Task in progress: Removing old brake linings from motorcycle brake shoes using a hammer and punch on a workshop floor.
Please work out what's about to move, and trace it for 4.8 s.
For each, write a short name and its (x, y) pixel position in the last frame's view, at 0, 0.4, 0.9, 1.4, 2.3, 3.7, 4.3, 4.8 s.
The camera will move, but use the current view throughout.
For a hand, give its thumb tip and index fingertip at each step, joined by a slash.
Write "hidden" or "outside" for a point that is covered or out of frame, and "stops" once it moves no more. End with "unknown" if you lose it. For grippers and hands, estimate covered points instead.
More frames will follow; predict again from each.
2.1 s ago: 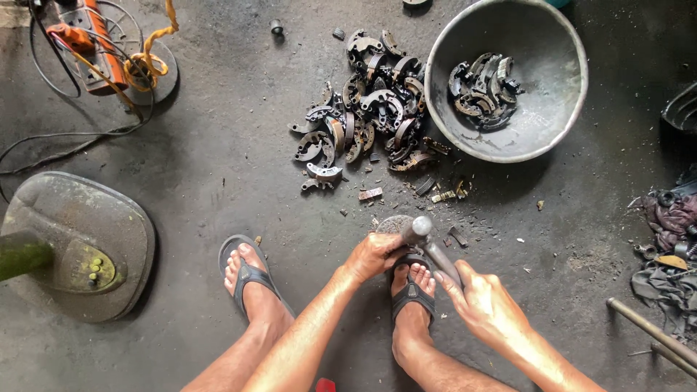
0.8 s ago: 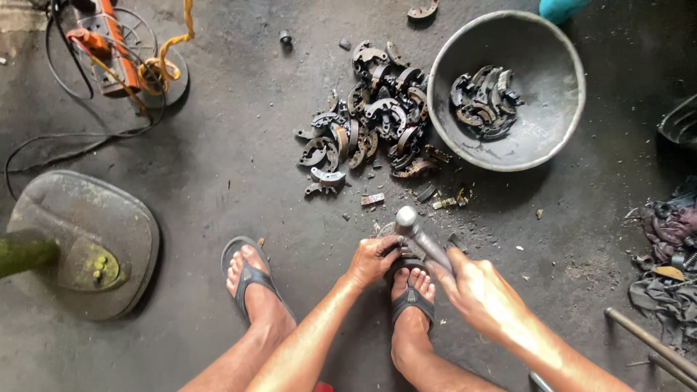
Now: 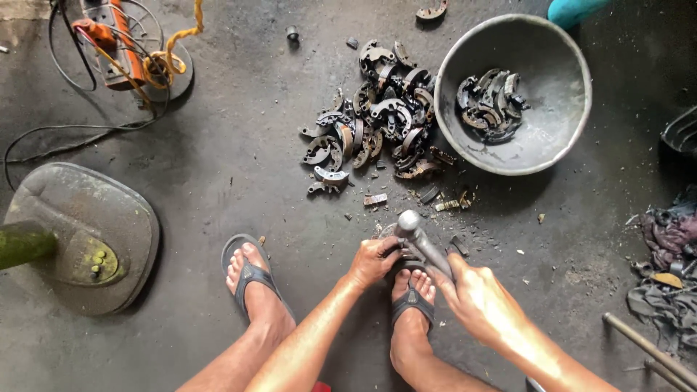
ball-peen hammer: (430, 249) (428, 258) (438, 250) (432, 249) (446, 250) (440, 252) (438, 245) (458, 237)
left hand: (400, 251)/(402, 237) (401, 249)/(399, 240) (402, 252)/(400, 240) (397, 255)/(397, 244) (407, 248)/(409, 239) (410, 253)/(405, 245) (411, 255)/(416, 245) (408, 250)/(411, 237)
right hand: (437, 276)/(443, 261) (434, 284)/(447, 279) (435, 272)/(445, 260) (440, 277)/(449, 270) (448, 274)/(459, 274) (442, 274)/(454, 276) (443, 268)/(457, 274) (454, 262)/(464, 260)

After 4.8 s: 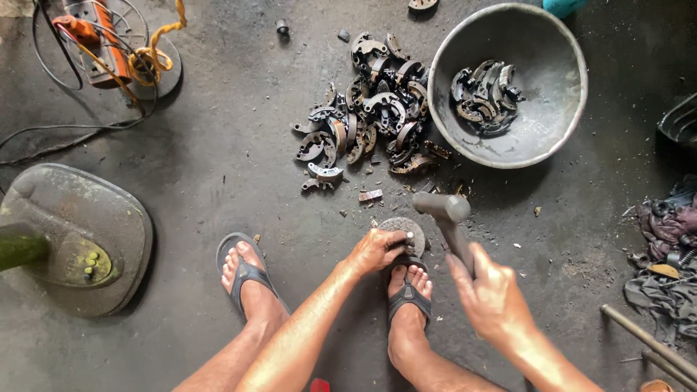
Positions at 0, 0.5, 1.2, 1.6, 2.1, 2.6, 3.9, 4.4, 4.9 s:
ball-peen hammer: (454, 234) (454, 241) (435, 256) (436, 253) (444, 255) (446, 250) (491, 210) (487, 207) (484, 211)
metal punch: (402, 240) (387, 239) (397, 249) (390, 251) (399, 246) (376, 234) (433, 188) (392, 165) (314, 98)
curved brake shoe: (408, 258) (408, 258) (408, 258) (408, 258) (408, 258) (408, 258) (451, 191) hidden hidden
left hand: (405, 248)/(408, 235) (397, 243)/(399, 236) (400, 256)/(403, 249) (396, 254)/(400, 244) (400, 252)/(406, 242) (387, 237)/(389, 230) (445, 200)/(434, 194) (405, 168)/(399, 168) (320, 101)/(309, 94)
right hand: (451, 260)/(461, 257) (455, 267)/(469, 276) (441, 283)/(453, 278) (444, 281)/(459, 284) (446, 282)/(457, 278) (448, 274)/(460, 274) (492, 228)/(501, 229) (488, 226)/(497, 229) (485, 229)/(495, 232)

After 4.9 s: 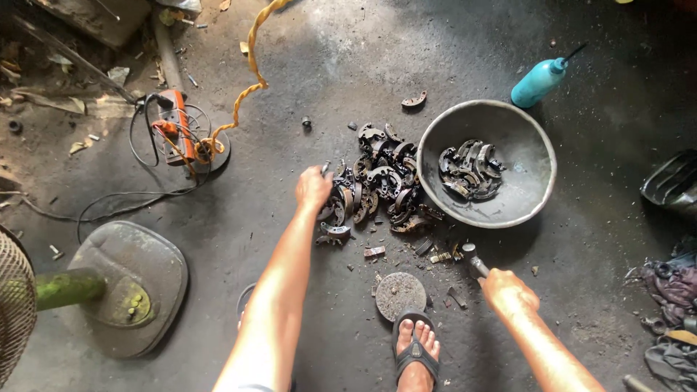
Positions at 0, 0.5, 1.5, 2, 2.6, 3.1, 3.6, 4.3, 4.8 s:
ball-peen hammer: (477, 264) (475, 259) (476, 289) (420, 272) (415, 279) (415, 273) (415, 276) (417, 272) (407, 274)
curved brake shoe: hidden hidden (370, 284) (368, 280) (379, 272) (377, 276) (375, 275) (374, 274) (371, 278)
left hand: (329, 171)/(321, 166) (334, 176)/(324, 176) (398, 328)/(376, 278) (380, 304)/(366, 266) (381, 280)/(378, 267) (377, 282)/(377, 270) stops
right hand: (478, 281)/(491, 285) (476, 277)/(488, 282) (467, 305)/(477, 318) (412, 289)/(420, 294) (410, 295)/(420, 291) (409, 288)/(418, 287) (404, 283)/(414, 281) (405, 283)/(413, 284) (399, 288)/(410, 290)

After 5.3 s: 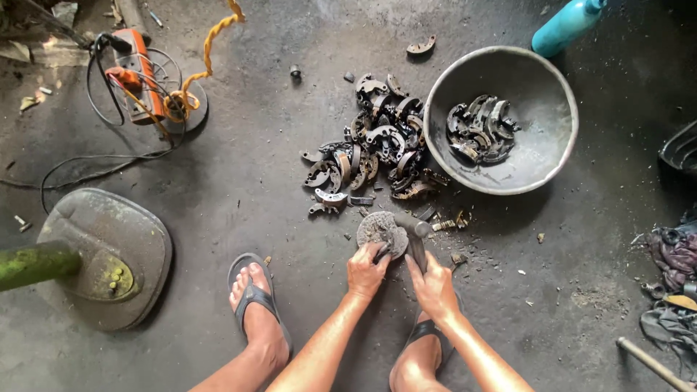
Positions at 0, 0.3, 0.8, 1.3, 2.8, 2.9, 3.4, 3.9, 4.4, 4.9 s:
ball-peen hammer: (417, 247) (416, 255) (420, 244) (429, 247) (436, 247) (442, 250) (409, 252) (419, 250) (453, 254) (453, 255)
curved brake shoe: (381, 252) (379, 232) (377, 238) (377, 238) (375, 242) (375, 241) (374, 246) (374, 246) (394, 259) (367, 249)
left hand: (387, 255)/(383, 245) (381, 240)/(386, 218) (383, 245)/(383, 227) (383, 246)/(382, 229) (383, 249)/(380, 233) (382, 249)/(379, 232) (380, 251)/(378, 234) (381, 252)/(377, 235) (407, 266)/(389, 251) (378, 246)/(375, 245)
right hand: (408, 260)/(416, 260) (410, 271)/(420, 271) (415, 263)/(425, 265) (422, 261)/(428, 264) (426, 266)/(434, 270) (429, 266)/(434, 271) (410, 270)/(420, 266) (417, 265)/(420, 270) (445, 269)/(451, 277) (446, 270)/(453, 279)

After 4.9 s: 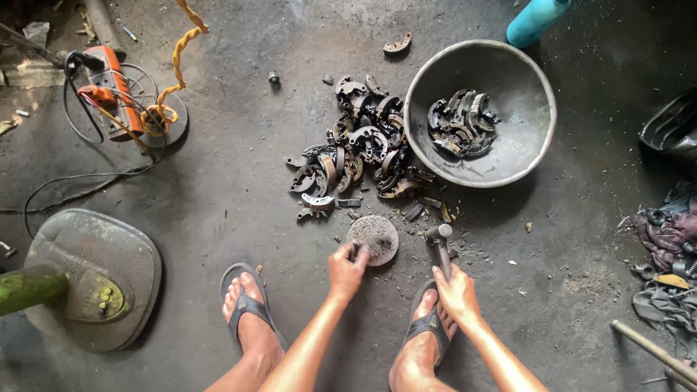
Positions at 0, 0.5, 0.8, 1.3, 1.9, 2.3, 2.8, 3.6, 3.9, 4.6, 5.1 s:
ball-peen hammer: (442, 252) (406, 246) (388, 245) (386, 231) (432, 241) (446, 237) (449, 235) (449, 240) stops
curved brake shoe: (355, 252) (354, 240) (353, 242) (354, 246) (363, 254) (373, 265) (462, 151) hidden hidden hidden hidden
left hand: (366, 248)/(364, 247) (365, 240)/(354, 234) (366, 242)/(354, 241) (364, 243)/(355, 244) (365, 257)/(360, 245) (372, 272)/(369, 258) (449, 198)/(436, 182) (316, 158)/(306, 152) (315, 166)/(305, 160) (385, 146)/(372, 113) (339, 183)/(336, 155)
right hand: (436, 267)/(445, 275) (404, 267)/(413, 268) (392, 265)/(403, 258) (390, 252)/(403, 252) (431, 258)/(444, 260) (448, 255)/(462, 260) (451, 256)/(463, 260) (451, 260)/(463, 264) stops

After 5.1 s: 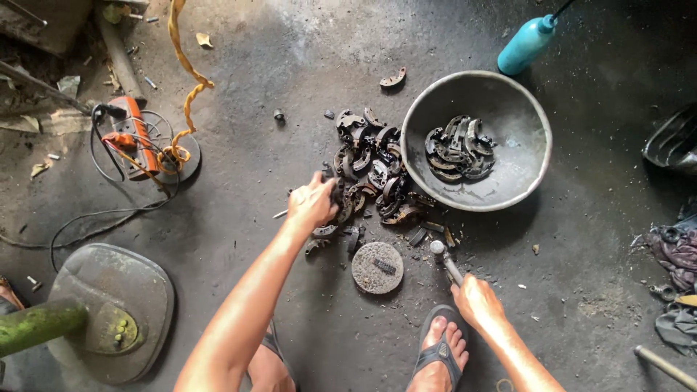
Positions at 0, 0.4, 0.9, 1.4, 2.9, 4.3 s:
ball-peen hammer: (448, 264) (449, 263) (440, 262) (428, 266) (397, 274) (396, 286)
curved brake shoe: hidden (353, 153) (339, 166) (363, 264) (363, 268) (363, 273)
left hand: (335, 207)/(332, 181) (359, 167)/(358, 165) (350, 167)/(338, 162) (378, 264)/(365, 268) (369, 267)/(365, 262) (372, 276)/(366, 270)
right hand: (454, 285)/(465, 286) (453, 285)/(465, 288) (443, 285)/(456, 287) (420, 289)/(430, 291) (402, 298)/(412, 297) (402, 313)/(412, 304)

